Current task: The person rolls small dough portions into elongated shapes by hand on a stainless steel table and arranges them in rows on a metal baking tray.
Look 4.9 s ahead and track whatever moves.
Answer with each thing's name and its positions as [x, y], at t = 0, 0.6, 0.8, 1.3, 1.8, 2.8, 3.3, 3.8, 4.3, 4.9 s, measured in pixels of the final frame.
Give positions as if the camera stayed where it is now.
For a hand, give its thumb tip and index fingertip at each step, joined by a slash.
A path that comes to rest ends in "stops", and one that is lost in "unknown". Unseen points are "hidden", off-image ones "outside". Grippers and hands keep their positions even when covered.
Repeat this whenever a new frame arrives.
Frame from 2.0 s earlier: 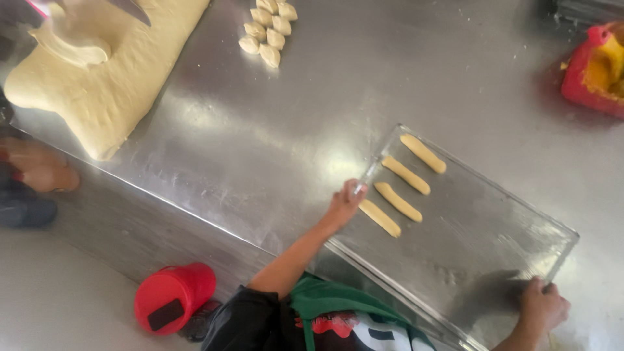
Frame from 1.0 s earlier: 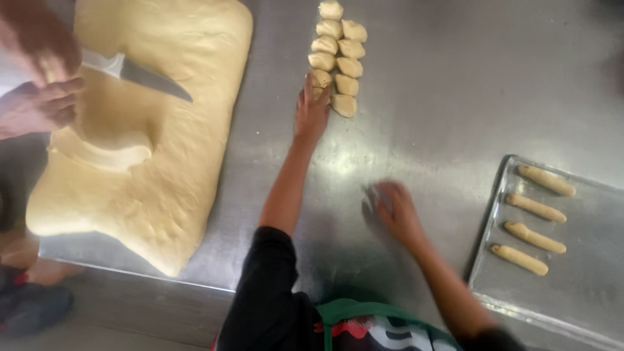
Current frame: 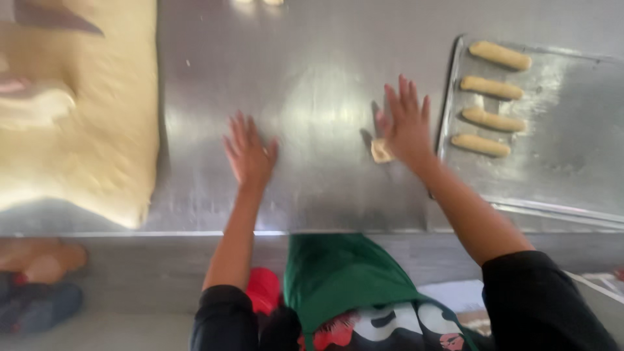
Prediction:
small dough portion: [383, 149] [410, 184] [399, 190] [409, 204] [410, 169] [398, 189] [388, 210] [483, 182] [496, 189] [496, 189]
small dough portion: [253, 156] [286, 185] [278, 197] [285, 207] [292, 184] [343, 186] [343, 186] [343, 186] [382, 201] [362, 170]
left hand: [276, 138]/[251, 118] [313, 128]/[301, 108] [308, 158]/[295, 135] [298, 178]/[289, 186] [307, 165]/[298, 163] [405, 187]/[397, 156] [346, 215]/[353, 199] [431, 185]/[434, 169] [369, 209]/[378, 198] [369, 216]/[366, 193]
right hand: [377, 120]/[387, 96] [386, 128]/[394, 122] [387, 152]/[390, 146] [405, 177]/[412, 182] [387, 154]/[392, 158] [372, 179]/[381, 152] [399, 219]/[396, 204] [498, 197]/[508, 186] [439, 240]/[443, 227] [363, 188]/[358, 166]

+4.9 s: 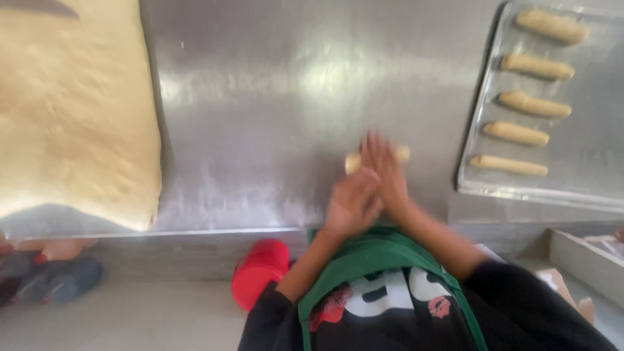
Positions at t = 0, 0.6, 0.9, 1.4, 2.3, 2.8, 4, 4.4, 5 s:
small dough portion: [377, 158] [385, 169] [437, 175] outside outside stops
small dough portion: outside outside outside outside outside outside [410, 128] [427, 84] [417, 113]
small dough portion: outside outside outside outside outside [290, 72] [267, 142] [266, 104] [263, 119]
left hand: [378, 195]/[375, 171] [377, 199]/[365, 170] [363, 172]/[365, 158] [589, 84]/[607, 67] outside [302, 81]/[291, 68] [280, 92]/[266, 70] [293, 116]/[273, 90] [289, 86]/[276, 94]
right hand: [369, 158]/[364, 135] [377, 190]/[381, 165] [416, 166]/[410, 154] outside [525, 60]/[540, 42] outside [386, 98]/[398, 87] [411, 94]/[425, 71] [415, 66]/[420, 66]

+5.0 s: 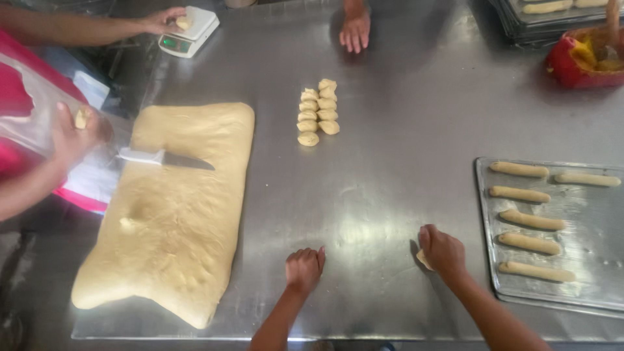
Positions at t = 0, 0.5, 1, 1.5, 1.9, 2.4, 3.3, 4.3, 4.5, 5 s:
small dough portion: [587, 179] [587, 179] [587, 179] [587, 179] [587, 179] [587, 179] [581, 202] [525, 163] stops
small dough portion: [428, 257] [427, 295] [429, 287] [413, 285] [420, 276] [495, 280] [543, 224] stops
small dough portion: [305, 267] [299, 308] [309, 314] [341, 271] [341, 271] [341, 271] [341, 271] [389, 265] [389, 302] [405, 314]
left hand: [324, 243]/[313, 251] [321, 321]/[314, 293] [310, 327]/[320, 305] [428, 315]/[428, 285] [420, 261]/[406, 236] [468, 284]/[475, 268] [507, 221]/[512, 202] [381, 323]/[361, 292] [410, 325]/[401, 293] outside/[392, 321]
right hand: [416, 225]/[420, 225] [404, 307]/[410, 283] [412, 306]/[416, 281] [400, 312]/[399, 282] [413, 259]/[426, 239] [522, 296]/[523, 281] [571, 225]/[577, 210] [365, 262]/[367, 243] [386, 332]/[375, 302] [414, 346]/[406, 315]

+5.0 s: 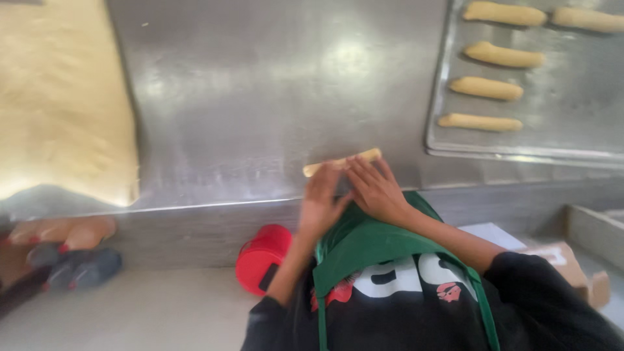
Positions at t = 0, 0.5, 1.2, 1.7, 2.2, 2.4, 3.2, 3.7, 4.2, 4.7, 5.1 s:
small dough portion: [341, 163] [506, 94] outside stops
small dough portion: outside outside outside [205, 60] [204, 83] [226, 120] [265, 126] [252, 122] [261, 118] [276, 138] [275, 133]
small dough portion: outside outside outside outside [361, 42] [376, 82] [386, 97] [387, 97] [402, 82] [419, 107] [412, 99]
left hand: [347, 192]/[332, 162] [457, 120]/[462, 98] outside [248, 91]/[233, 68] [250, 111]/[216, 88] [253, 85]/[208, 53] [278, 73]/[258, 45] [268, 119]/[261, 118] [282, 93]/[273, 89] [308, 123]/[282, 87] [297, 140]/[291, 120]
right hand: [353, 183]/[347, 156] [529, 107]/[533, 91] [602, 6]/outside outside [372, 84]/[377, 59] [376, 58]/[391, 22] [377, 40]/[384, 26] [388, 89]/[396, 92] [381, 59]/[390, 67] [385, 96]/[398, 61] [380, 129]/[382, 99]

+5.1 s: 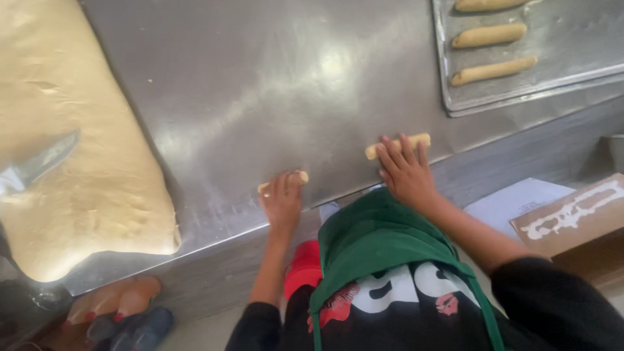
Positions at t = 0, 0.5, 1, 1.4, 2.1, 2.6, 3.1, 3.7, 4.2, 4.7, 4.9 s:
dough log: [489, 3] [489, 3] [489, 3] [489, 3] [489, 3] [522, 47] [480, 54] stops
small dough portion: [569, 28] [569, 28] [569, 28] [569, 28] [611, 36] outside stops
small dough portion: [283, 183] [286, 133] [286, 133] [286, 133] [286, 133] [286, 133] [286, 133] [353, 88] [352, 135] [343, 144] [342, 145]
small dough portion: [398, 146] [379, 156] [404, 201] [542, 164] outside outside outside [579, 36] stops
left hand: [303, 185]/[296, 168] [387, 179]/[377, 147] [389, 221]/[375, 194] [467, 170]/[472, 153] [528, 65]/[536, 42] [442, 65]/[448, 50] [517, 91]/[535, 61] [355, 92]/[336, 72] [305, 190]/[280, 169] [359, 122]/[337, 93] [347, 131]/[318, 109]
right hand: [377, 168]/[375, 142] [364, 187]/[357, 159] [401, 211]/[402, 187] [528, 166]/[529, 154] [605, 50]/[608, 34] [525, 55]/[524, 41] [595, 90]/[611, 61] unknown

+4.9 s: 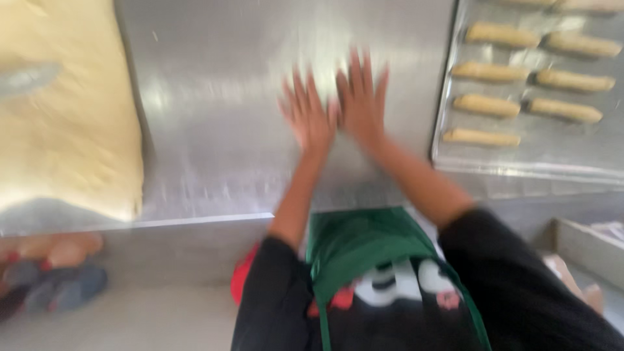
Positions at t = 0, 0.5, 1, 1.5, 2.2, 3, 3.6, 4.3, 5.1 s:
small dough portion: [336, 122] [394, 131] [595, 97] stops
small dough portion: outside outside outside outside [235, 125] [255, 120] [265, 98] [263, 136] [270, 143]
small dough portion: outside outside outside outside [381, 93] [381, 99] [399, 88] [383, 118] [393, 124]
left hand: [343, 109]/[317, 80] [362, 143]/[367, 127] [465, 102]/[470, 87] outside [253, 133]/[229, 117] [274, 82]/[256, 57] [292, 86]/[277, 64] [278, 109]/[268, 109] [296, 133]/[272, 105]
right hand: [334, 108]/[343, 79] [419, 130]/[417, 113] [582, 106]/[605, 89] [452, 56]/[450, 43] [388, 103]/[380, 86] [359, 67]/[367, 43] [380, 79]/[391, 62] [370, 93]/[378, 99] [359, 118]/[382, 88]

